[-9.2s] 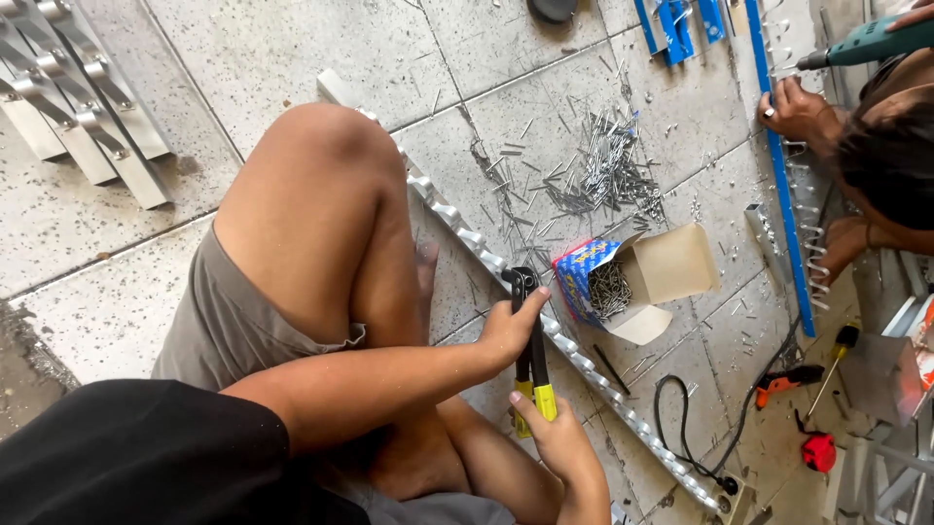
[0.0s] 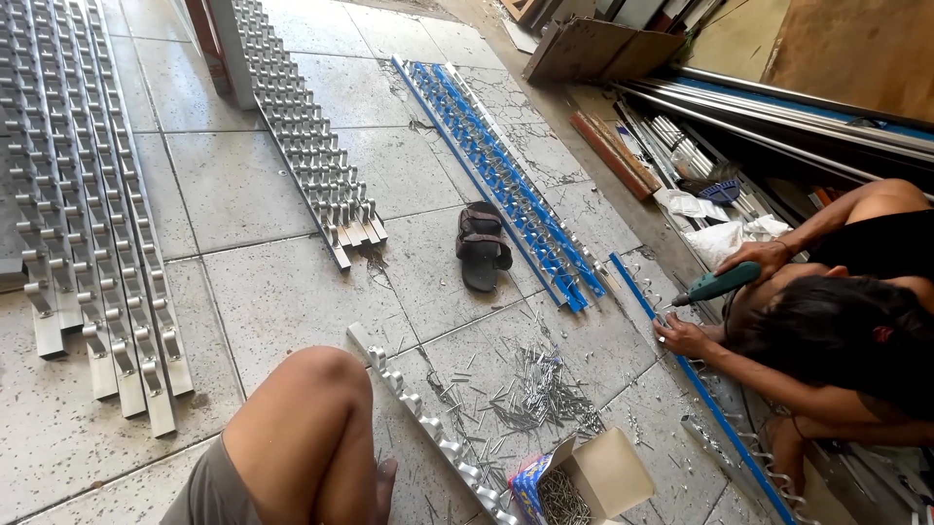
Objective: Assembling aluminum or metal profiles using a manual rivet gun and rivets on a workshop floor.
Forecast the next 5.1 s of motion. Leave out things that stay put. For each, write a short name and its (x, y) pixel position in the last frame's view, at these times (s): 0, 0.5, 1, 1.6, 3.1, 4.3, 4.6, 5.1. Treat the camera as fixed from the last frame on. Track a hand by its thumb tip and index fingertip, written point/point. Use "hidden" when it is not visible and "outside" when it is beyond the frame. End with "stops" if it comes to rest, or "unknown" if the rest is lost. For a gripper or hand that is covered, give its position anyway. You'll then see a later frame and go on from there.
silver aluminum profile with clips: (464, 467) (464, 467) (464, 467) (464, 467) (529, 514) outside outside outside

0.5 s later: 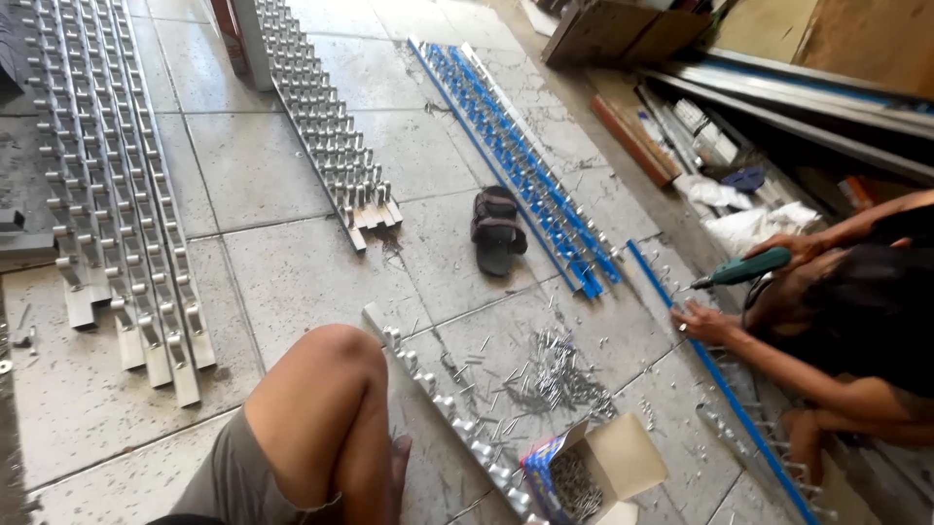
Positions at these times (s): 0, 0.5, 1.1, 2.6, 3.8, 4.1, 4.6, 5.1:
black rivet gun with yellow handles: hidden outside (501, 499) outside outside outside outside outside
silver aluminum profile with clips: (489, 464) (489, 464) (489, 464) (547, 491) (563, 524) outside outside outside

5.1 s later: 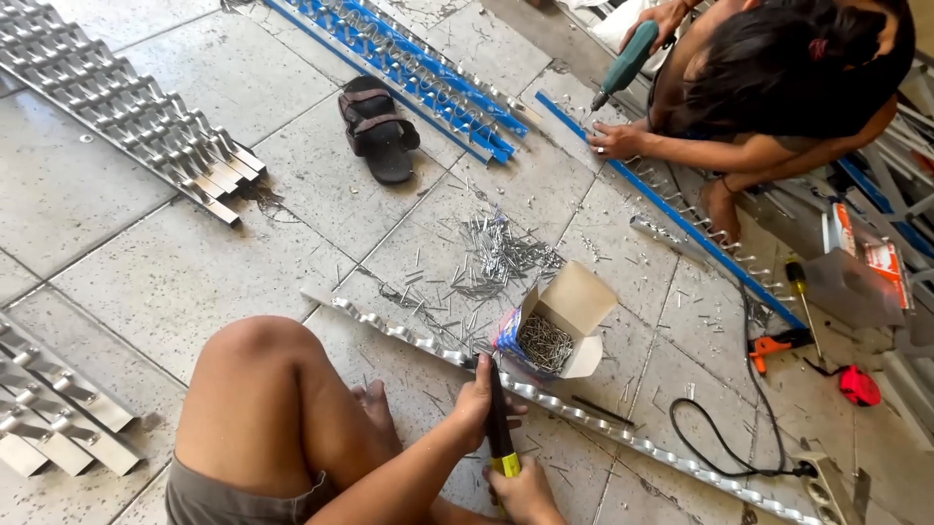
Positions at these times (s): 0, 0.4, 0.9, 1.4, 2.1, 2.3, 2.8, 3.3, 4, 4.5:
black rivet gun with yellow handles: (499, 420) (505, 416) (513, 358) (448, 330) (514, 397) (524, 443) (517, 463) (509, 461) (476, 434) (473, 418)
silver blind rivet: hidden hidden hidden hidden (576, 368) (581, 406) (560, 420) hidden hidden hidden
left hand: (479, 352)/(505, 393) (516, 372)/(512, 389) (530, 378)/(511, 335) (448, 283)/(455, 306) (505, 430)/(504, 385) (500, 468)/(513, 430) (504, 484)/(511, 450) (507, 491)/(513, 456) (481, 382)/(481, 401) (461, 370)/(468, 396)
right hand: (489, 467)/(500, 476) (493, 461)/(506, 474) (575, 435)/(562, 435) (549, 342)/(549, 337) (566, 366)/(571, 358) (567, 409)/(579, 397) (555, 427)/(575, 393) (555, 437)/(561, 405) (469, 492)/(466, 493) (479, 470)/(487, 480)

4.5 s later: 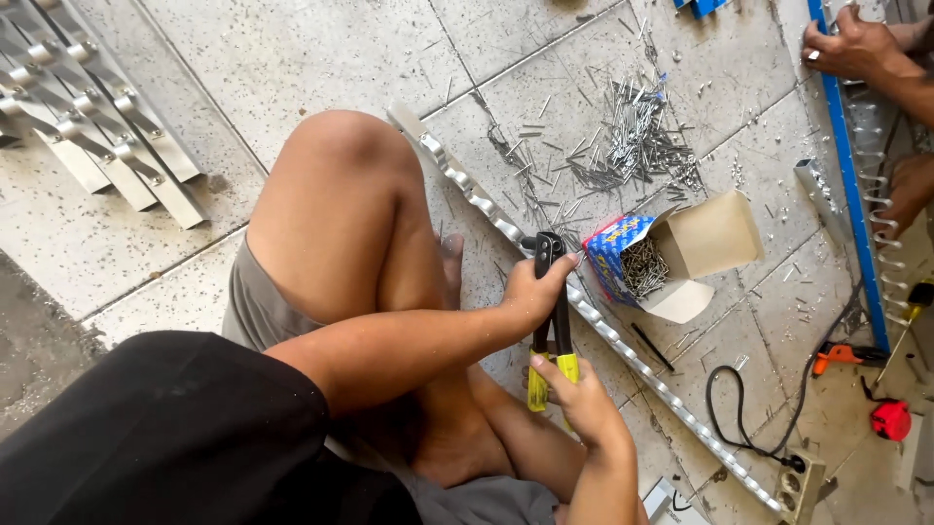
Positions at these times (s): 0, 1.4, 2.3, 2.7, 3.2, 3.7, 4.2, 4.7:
black rivet gun with yellow handles: (555, 314) (579, 320) (557, 337) (575, 347) (565, 330) (566, 335) stops
silver aluminum profile with clips: (584, 306) (584, 306) (598, 323) (610, 332) (620, 339) (624, 340) (632, 350) (631, 340)
left hand: (568, 261)/(559, 290) (577, 258)/(568, 320) (581, 269)/(577, 322) (580, 273)/(583, 323) (578, 271)/(583, 315) (576, 265)/(578, 311) (579, 270)/(577, 312) (583, 264)/(584, 306)
right hand: (539, 364)/(538, 373) (565, 371)/(579, 391) (596, 394)/(581, 392) (608, 398)/(598, 402) (530, 386)/(543, 390) (530, 385)/(540, 392) (516, 377)/(531, 378) (539, 387)/(542, 389)

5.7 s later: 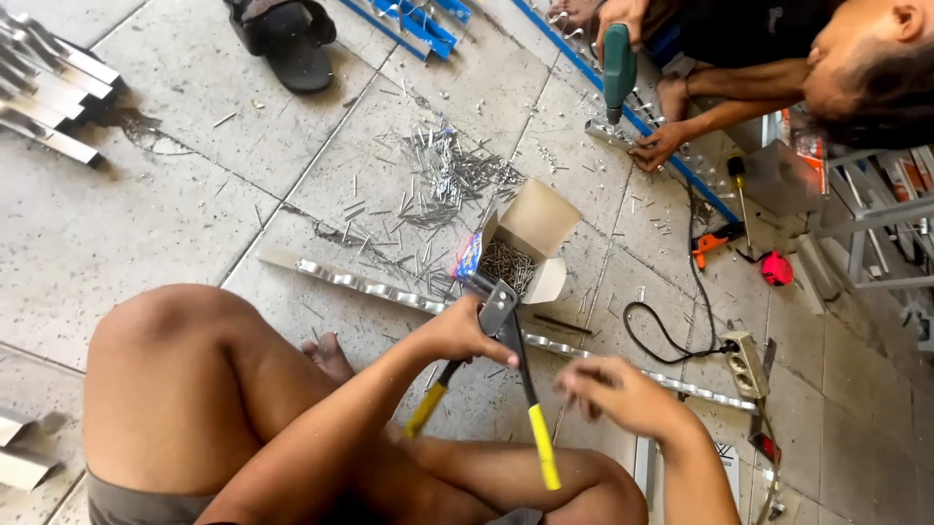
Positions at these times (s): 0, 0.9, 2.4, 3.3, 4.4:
black rivet gun with yellow handles: (496, 338) (499, 335) (484, 357) (441, 356) (452, 360)
silver aluminum profile with clips: (525, 337) (525, 337) (525, 337) (525, 337) (499, 334)
left hand: (516, 360)/(502, 336) (509, 373)/(486, 338) (517, 310)/(492, 316) (426, 295)/(443, 328) (407, 291)/(451, 318)
right hand: (566, 381)/(556, 384) (518, 256)/(518, 255) (453, 415)/(450, 402) (441, 405)/(455, 413) (479, 417)/(493, 419)

